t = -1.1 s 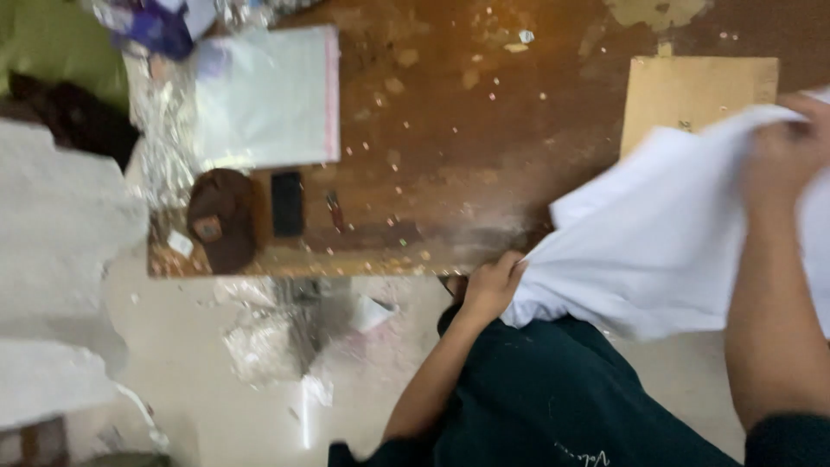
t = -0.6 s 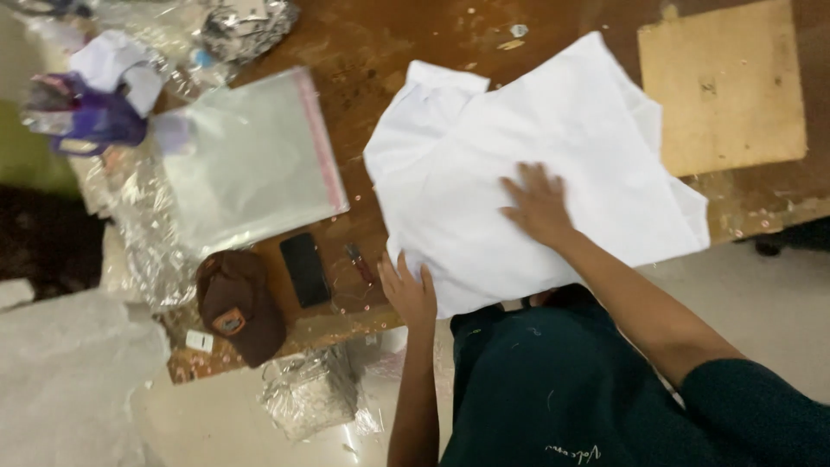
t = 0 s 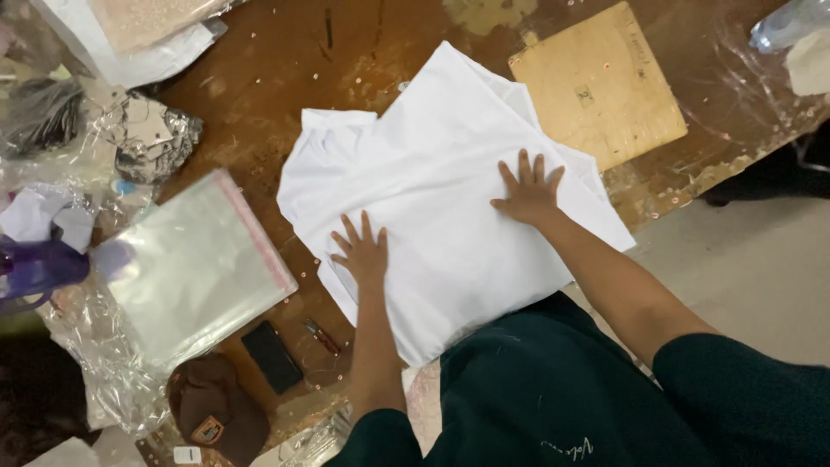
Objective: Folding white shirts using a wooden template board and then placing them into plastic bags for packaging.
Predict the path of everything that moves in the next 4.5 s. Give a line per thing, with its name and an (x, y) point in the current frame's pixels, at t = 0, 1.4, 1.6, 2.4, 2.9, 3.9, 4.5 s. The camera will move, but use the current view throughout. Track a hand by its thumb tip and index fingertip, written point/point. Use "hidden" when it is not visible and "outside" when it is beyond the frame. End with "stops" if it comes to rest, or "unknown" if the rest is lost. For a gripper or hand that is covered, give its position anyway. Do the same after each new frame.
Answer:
white short-sleeved shirt: (447, 208) (447, 208) (447, 208) (447, 208) (447, 208) (480, 235) (478, 229)
wooden template board: (598, 88) hidden (510, 73) (374, 256) (378, 250) (366, 247) (366, 247)
left hand: (382, 232)/(362, 216) (405, 278)/(383, 263) (386, 292)/(369, 278) (335, 327)/(322, 318) (339, 324)/(324, 314) (453, 369)/(423, 367) (476, 403)/(465, 388)

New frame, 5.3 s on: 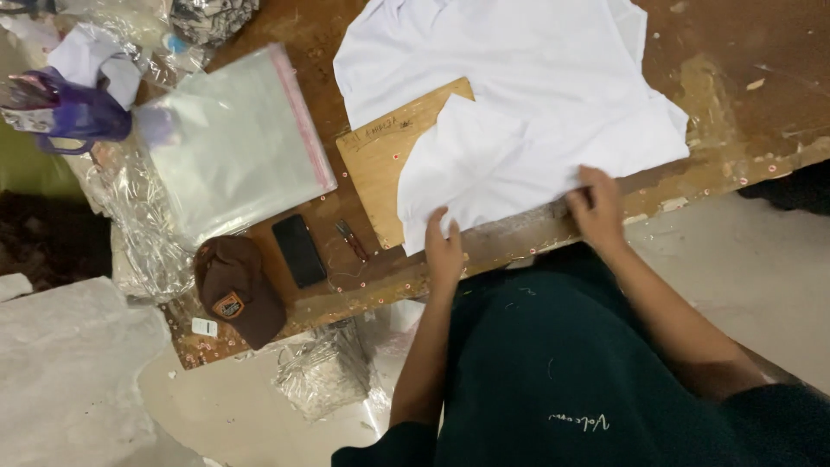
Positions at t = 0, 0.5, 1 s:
left hand: (451, 219)/(444, 205) (458, 219)/(444, 203) (472, 173)/(462, 145)
right hand: (567, 192)/(573, 175) (619, 164)/(623, 138) (606, 119)/(609, 109)

